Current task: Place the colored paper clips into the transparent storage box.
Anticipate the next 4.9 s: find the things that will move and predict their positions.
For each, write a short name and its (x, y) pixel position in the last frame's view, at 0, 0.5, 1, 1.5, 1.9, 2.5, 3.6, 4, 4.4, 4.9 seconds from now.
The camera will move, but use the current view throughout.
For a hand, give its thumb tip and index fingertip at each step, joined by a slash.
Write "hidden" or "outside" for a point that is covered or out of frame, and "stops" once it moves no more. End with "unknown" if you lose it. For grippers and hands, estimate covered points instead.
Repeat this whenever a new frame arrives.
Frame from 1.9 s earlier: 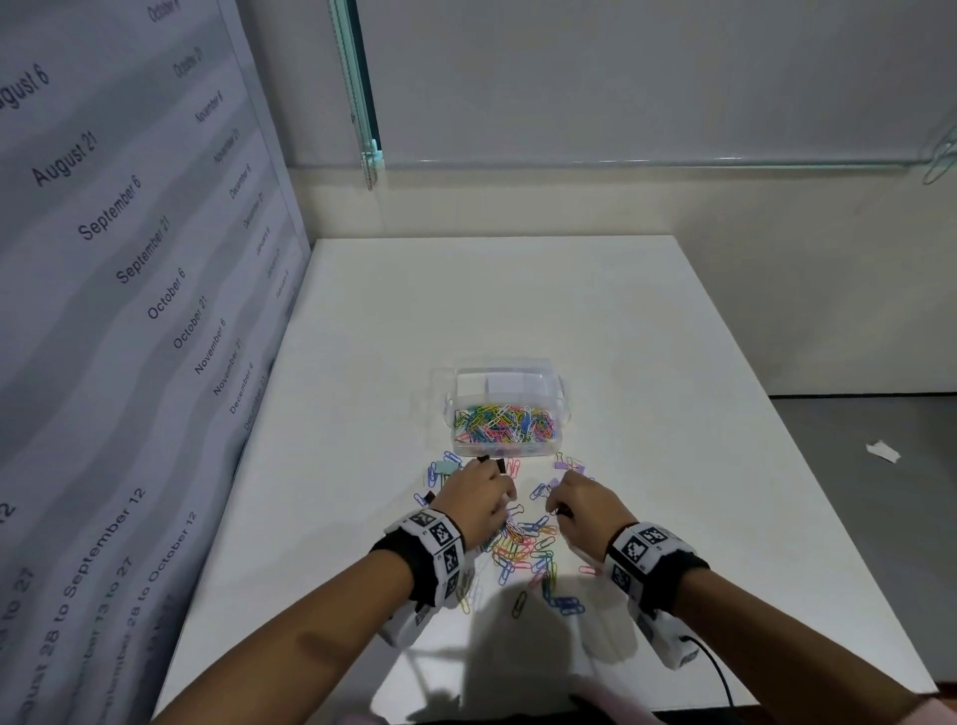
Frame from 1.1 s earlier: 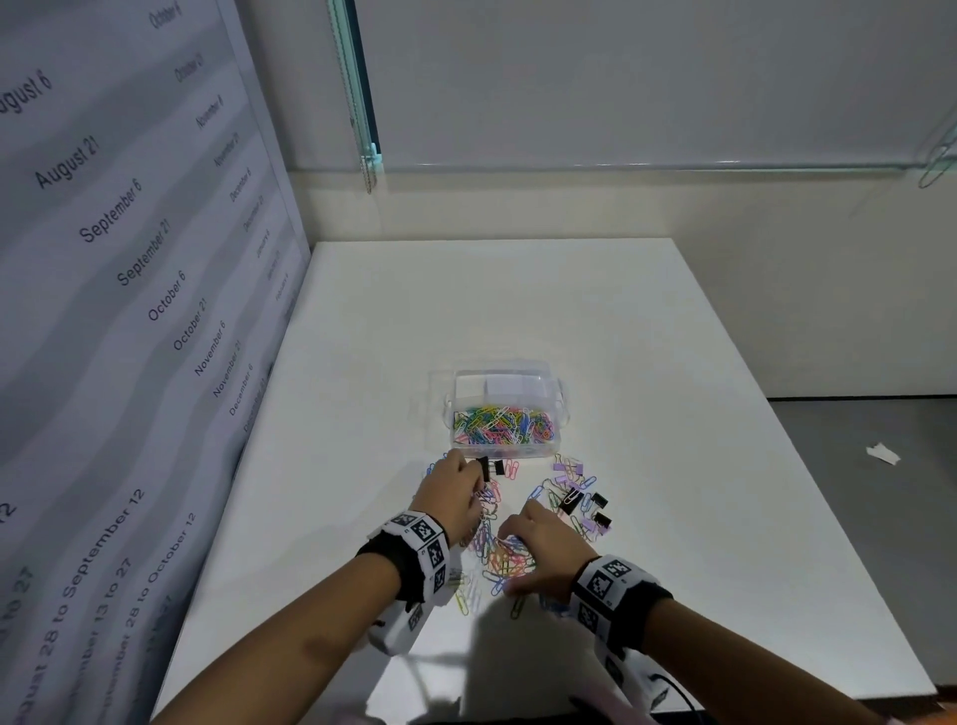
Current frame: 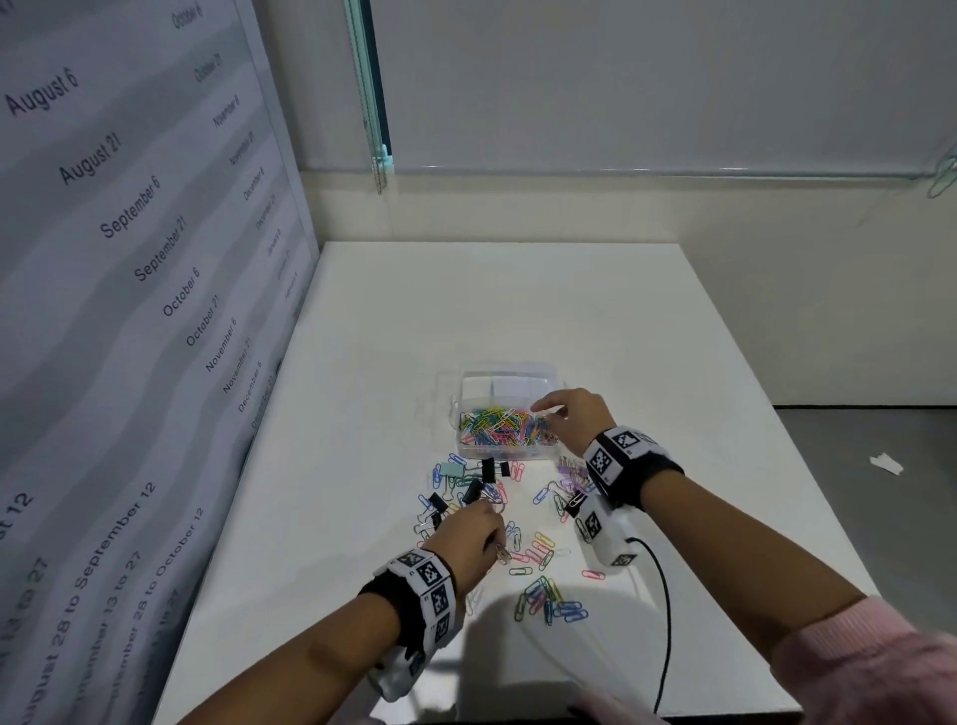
bunch of colored paper clips: (493, 544) (492, 471) (495, 418) hidden hidden hidden hidden hidden hidden hidden
bunch of colored paper clips: hidden hidden hidden (518, 571) (518, 571) (522, 553) (490, 424) hidden hidden hidden
left hand: (491, 540)/(502, 542) (501, 475)/(506, 475) (483, 408)/(500, 408) (485, 570)/(486, 535) (485, 599)/(489, 544) (506, 556)/(508, 538) (478, 419)/(489, 406) (490, 531)/(500, 518) (495, 537)/(496, 528) (477, 511)/(471, 497)
right hand: (559, 413)/(535, 414) (542, 537)/(519, 515) (539, 492)/(509, 463) (551, 538)/(524, 508) (551, 613)/(538, 532) (540, 560)/(530, 555) (541, 475)/(525, 478) (515, 553)/(506, 528) (531, 542)/(524, 521) (518, 599)/(503, 540)

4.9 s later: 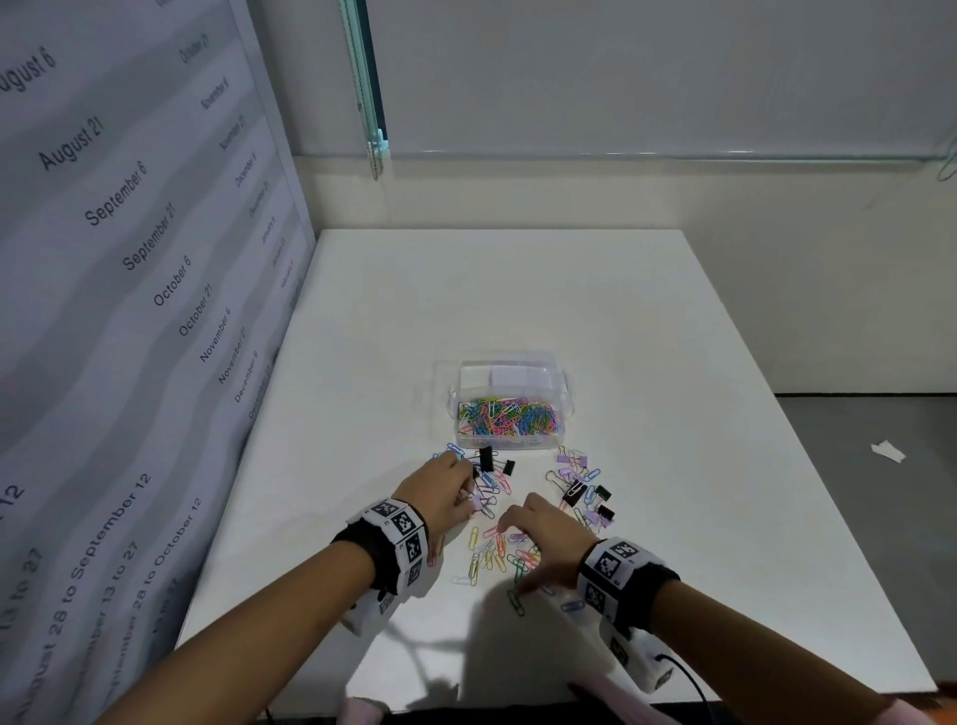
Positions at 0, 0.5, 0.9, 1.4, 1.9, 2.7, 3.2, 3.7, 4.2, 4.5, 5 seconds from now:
bunch of colored paper clips: (522, 553) (547, 512) (549, 477) (544, 412) hidden hidden hidden hidden hidden hidden hidden
bunch of colored paper clips: hidden (497, 567) (508, 554) (505, 538) (504, 497) (498, 425) hidden hidden hidden hidden hidden
bunch of colored paper clips: hidden hidden hidden (547, 519) (547, 519) (542, 516) (545, 407) hidden hidden hidden hidden
bunch of colored paper clips: hidden hidden hidden hidden hidden hidden hidden hidden (528, 574) (528, 574) (519, 556)
left hand: (475, 500)/(469, 486) (481, 586)/(500, 528) (504, 553)/(512, 538) (493, 538)/(500, 537) (504, 494)/(507, 494) (489, 432)/(508, 426) (531, 579)/(538, 513) (518, 568)/(530, 545) (503, 559)/(507, 506) (464, 595)/(486, 528) (501, 569)/(513, 540)
right hand: (515, 587)/(501, 529) (548, 525)/(542, 519) (553, 488)/(544, 483) (551, 422)/(531, 408) (547, 556)/(522, 484) (549, 517)/(537, 517) (550, 410)/(531, 405) (551, 476)/(529, 473) (540, 538)/(520, 545) (566, 581)/(551, 532) (515, 587)/(512, 530)

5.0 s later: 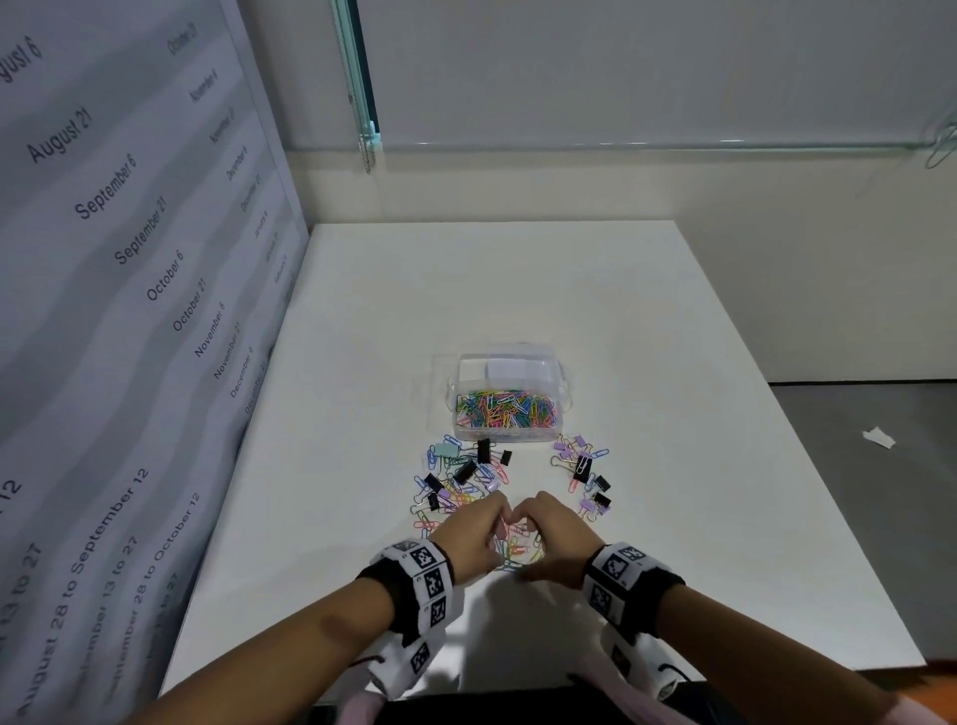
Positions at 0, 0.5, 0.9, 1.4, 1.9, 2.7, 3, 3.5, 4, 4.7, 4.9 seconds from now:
large black binder clip: (483, 451) (483, 451) (483, 451) (483, 451) (483, 451) (483, 451) (480, 458) (475, 469) (470, 479) (475, 492) (475, 492)
bunch of colored paper clips: (517, 544) (531, 514) (539, 409) hidden hidden hidden hidden hidden hidden hidden hidden
bunch of colored paper clips: hidden hidden hidden hidden (537, 538) (531, 538) (531, 519) (532, 391) hidden hidden hidden
left hand: (500, 558)/(511, 528) (506, 564)/(501, 510) (502, 533)/(509, 524) (479, 531)/(486, 528) (478, 522)/(487, 516) (487, 484)/(494, 485) (500, 397)/(510, 398) (465, 448)/(477, 447) (477, 485)/(470, 462) (480, 503)/(471, 485) (477, 498)/(472, 480)
right hand: (514, 574)/(510, 519) (525, 527)/(514, 525) (531, 419)/(531, 416) (523, 514)/(507, 488) (523, 559)/(519, 534) (544, 546)/(545, 539) (548, 531)/(543, 527) (531, 396)/(526, 394) (496, 461)/(472, 454) (549, 475)/(544, 471) (544, 478)/(543, 471)

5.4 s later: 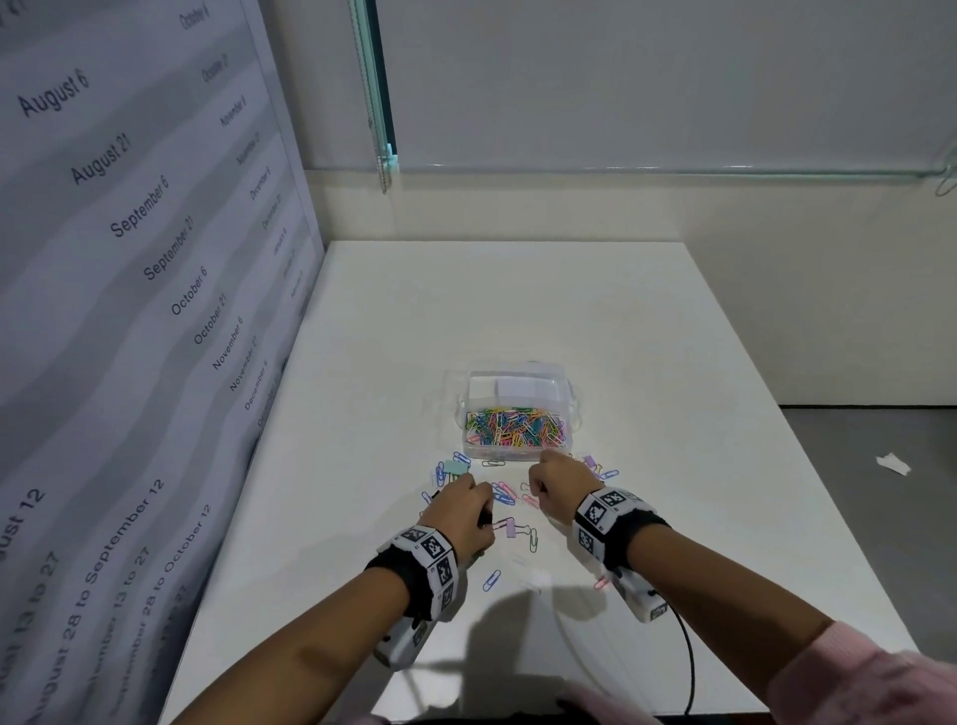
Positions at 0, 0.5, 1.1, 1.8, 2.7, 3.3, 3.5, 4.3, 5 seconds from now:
large black binder clip: (486, 516) (459, 474) (440, 501) (403, 481) stops
bunch of colored paper clips: hidden hidden (473, 520) (529, 455) hidden hidden hidden hidden hidden
bunch of colored paper clips: hidden hidden hidden hidden (497, 535) (532, 543) (535, 545) (484, 539) (484, 539)
left hand: (490, 523)/(485, 505) (467, 472)/(461, 468) (434, 492)/(430, 472) (467, 548)/(484, 530) (496, 441)/(504, 443) (527, 550)/(522, 529) (524, 554)/(520, 535) (427, 485)/(423, 483) (469, 487)/(466, 485)
right hand: (551, 488)/(539, 498) (525, 503)/(507, 475) (468, 541)/(465, 507) (532, 462)/(521, 464) (544, 521)/(521, 501) (547, 545)/(540, 537) (554, 545)/(546, 545) (520, 487)/(490, 461) (505, 522)/(475, 494)

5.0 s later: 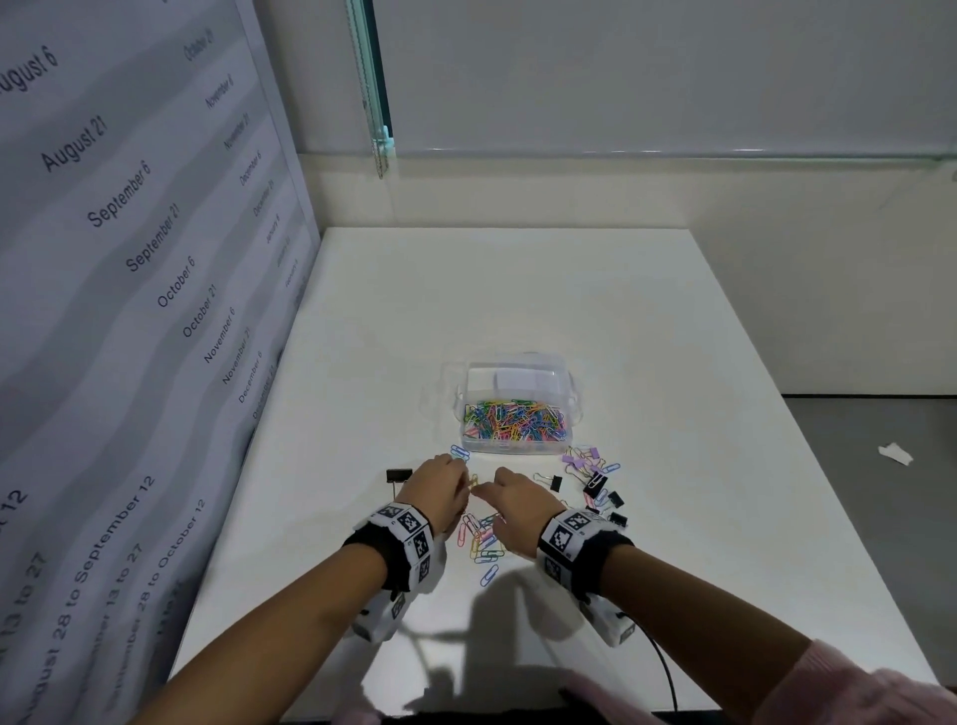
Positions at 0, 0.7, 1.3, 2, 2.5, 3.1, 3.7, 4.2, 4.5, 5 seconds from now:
bunch of colored paper clips: (483, 538) (483, 538) (515, 543) (537, 514) (517, 423) hidden hidden hidden hidden hidden
bunch of colored paper clips: hidden hidden hidden (515, 561) (515, 561) (515, 561) (515, 561) (521, 556) (524, 560) (529, 538)
left hand: (466, 481)/(464, 479) (441, 501)/(448, 489) (504, 585)/(496, 513) (493, 532)/(496, 518) (498, 439)/(500, 431) (490, 425)/(510, 424) (501, 557)/(508, 518) (507, 577)/(507, 531) (504, 564)/(503, 549) (470, 547)/(474, 538)
right hand: (503, 516)/(472, 488) (486, 524)/(456, 512) (523, 576)/(509, 501) (549, 502)/(533, 513) (543, 429)/(531, 428) (532, 507)/(514, 490) (544, 537)/(518, 533) (518, 582)/(518, 533) (528, 563)/(523, 556) (542, 549)/(540, 542)

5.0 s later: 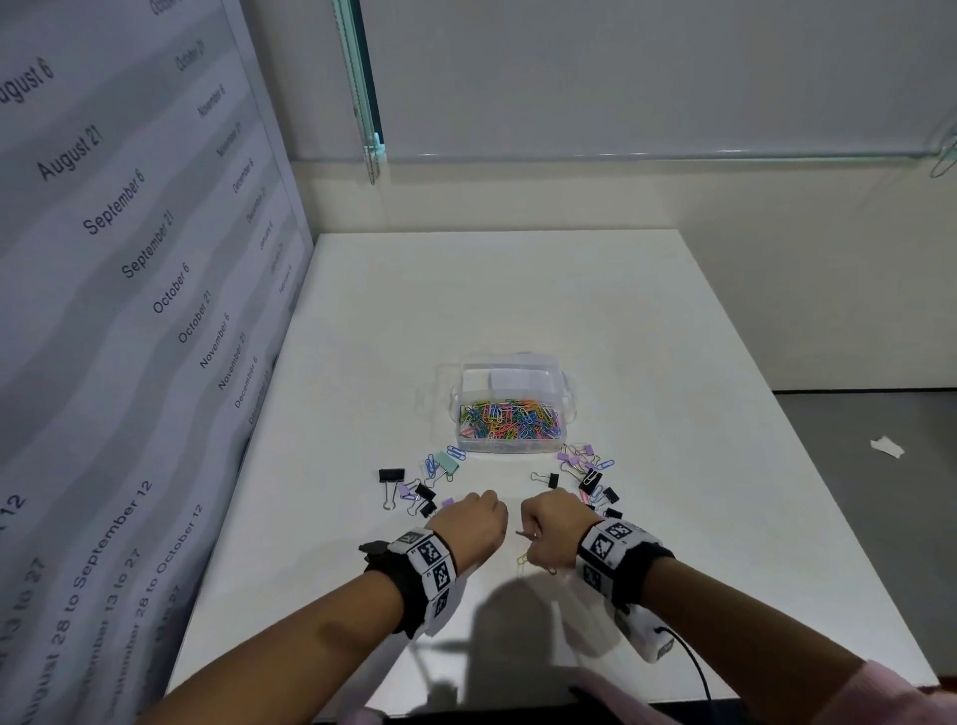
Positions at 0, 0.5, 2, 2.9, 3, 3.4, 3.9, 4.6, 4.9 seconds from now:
bunch of colored paper clips: (526, 535) (537, 407) hidden hidden hidden hidden hidden hidden hidden
bunch of colored paper clips: hidden (546, 563) (549, 553) (540, 555) (541, 555) (543, 558) (562, 497) (554, 416) hidden
left hand: (468, 546)/(472, 537) (473, 510)/(476, 500) (494, 474)/(487, 483) (491, 492)/(502, 490) (478, 521)/(490, 509) (468, 523)/(468, 523) (531, 577)/(522, 540) (505, 541)/(510, 539) (506, 535)/(517, 534)
right hand: (539, 545)/(537, 538) (537, 417)/(532, 410) (537, 559)/(538, 545) (544, 558)/(548, 550) (543, 559)/(548, 546) (550, 561)/(550, 553) (565, 519)/(560, 511) (564, 421)/(548, 415) (602, 548)/(590, 546)

